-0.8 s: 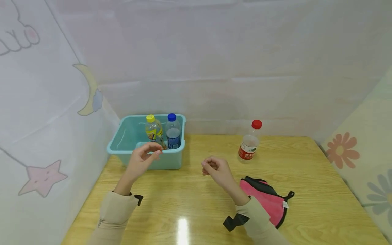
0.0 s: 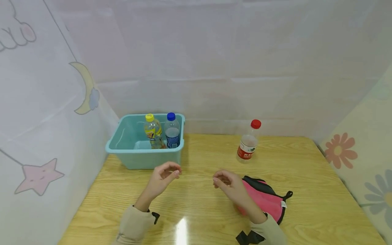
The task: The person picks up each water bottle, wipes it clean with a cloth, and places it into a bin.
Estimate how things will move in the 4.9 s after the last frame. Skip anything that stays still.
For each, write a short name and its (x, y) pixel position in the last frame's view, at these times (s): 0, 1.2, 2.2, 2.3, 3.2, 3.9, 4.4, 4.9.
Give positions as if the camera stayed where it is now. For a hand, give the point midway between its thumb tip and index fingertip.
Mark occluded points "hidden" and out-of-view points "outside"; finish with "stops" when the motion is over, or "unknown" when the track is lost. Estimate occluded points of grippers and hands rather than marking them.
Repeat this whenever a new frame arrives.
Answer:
red-capped water bottle: (248, 142) (248, 142) (248, 142) (248, 142) (250, 141) (246, 141) (241, 147) (235, 153)
left hand: (184, 171) (220, 171) (246, 140) (248, 138) (257, 134) (253, 136) (247, 141) (244, 148)
right hand: (217, 180) (253, 192) (250, 205) (249, 205) (251, 196) (257, 195) (267, 189) (269, 185)

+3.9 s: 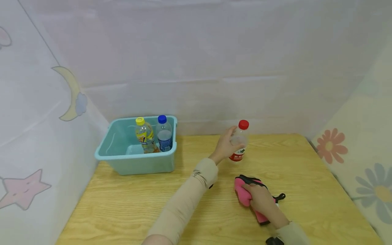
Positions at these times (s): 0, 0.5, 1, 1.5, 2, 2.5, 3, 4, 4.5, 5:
red-capped water bottle: (239, 142) (234, 147) (229, 154) (223, 162) (219, 172) (216, 179) stops
pink and black cloth: (254, 197) (260, 198) (259, 194) (258, 189) (256, 184) (249, 182) (244, 183) (234, 183) (232, 184) (232, 189)
left hand: (246, 135) (241, 141) (237, 148) (231, 155) (226, 166) (223, 173) (222, 175) (220, 172) stops
right hand: (252, 194) (262, 188) (263, 184) (266, 180) (265, 176) (259, 174) (254, 175) (241, 176) (238, 176) (238, 179)

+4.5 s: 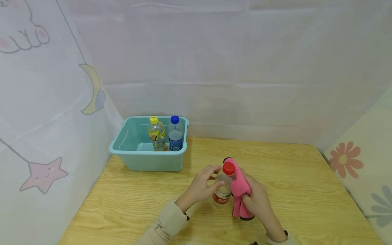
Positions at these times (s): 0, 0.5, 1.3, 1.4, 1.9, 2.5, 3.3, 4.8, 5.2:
pink and black cloth: (241, 189) (240, 194) (239, 206) (239, 206) (241, 201) (246, 189) (245, 188) (238, 190) (237, 198)
right hand: (247, 182) (246, 184) (240, 193) (240, 194) (246, 189) (256, 182) (252, 180) (246, 182) (244, 187)

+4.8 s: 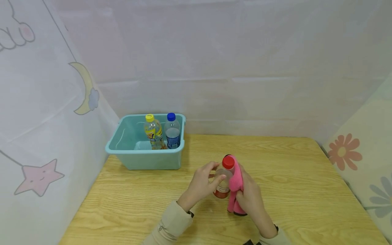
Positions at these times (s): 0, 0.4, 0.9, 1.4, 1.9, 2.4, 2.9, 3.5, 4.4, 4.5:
pink and black cloth: (236, 186) (235, 194) (235, 201) (237, 198) (242, 193) (243, 185) (243, 183) (238, 183) (235, 189) (235, 191)
right hand: (244, 178) (243, 183) (240, 188) (242, 188) (246, 183) (249, 178) (248, 175) (242, 175) (241, 180) (242, 182)

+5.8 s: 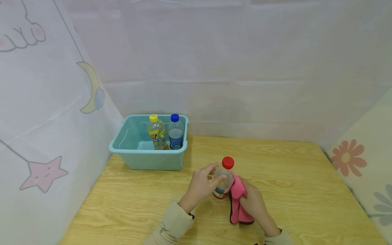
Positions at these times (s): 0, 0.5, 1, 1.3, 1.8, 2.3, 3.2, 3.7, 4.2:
pink and black cloth: (239, 200) (244, 191) (244, 187) (242, 185) (239, 185) (237, 192) (237, 203) (237, 204) (242, 197)
right hand: (244, 187) (252, 183) (251, 179) (249, 176) (245, 176) (245, 181) (241, 190) (242, 191) (248, 186)

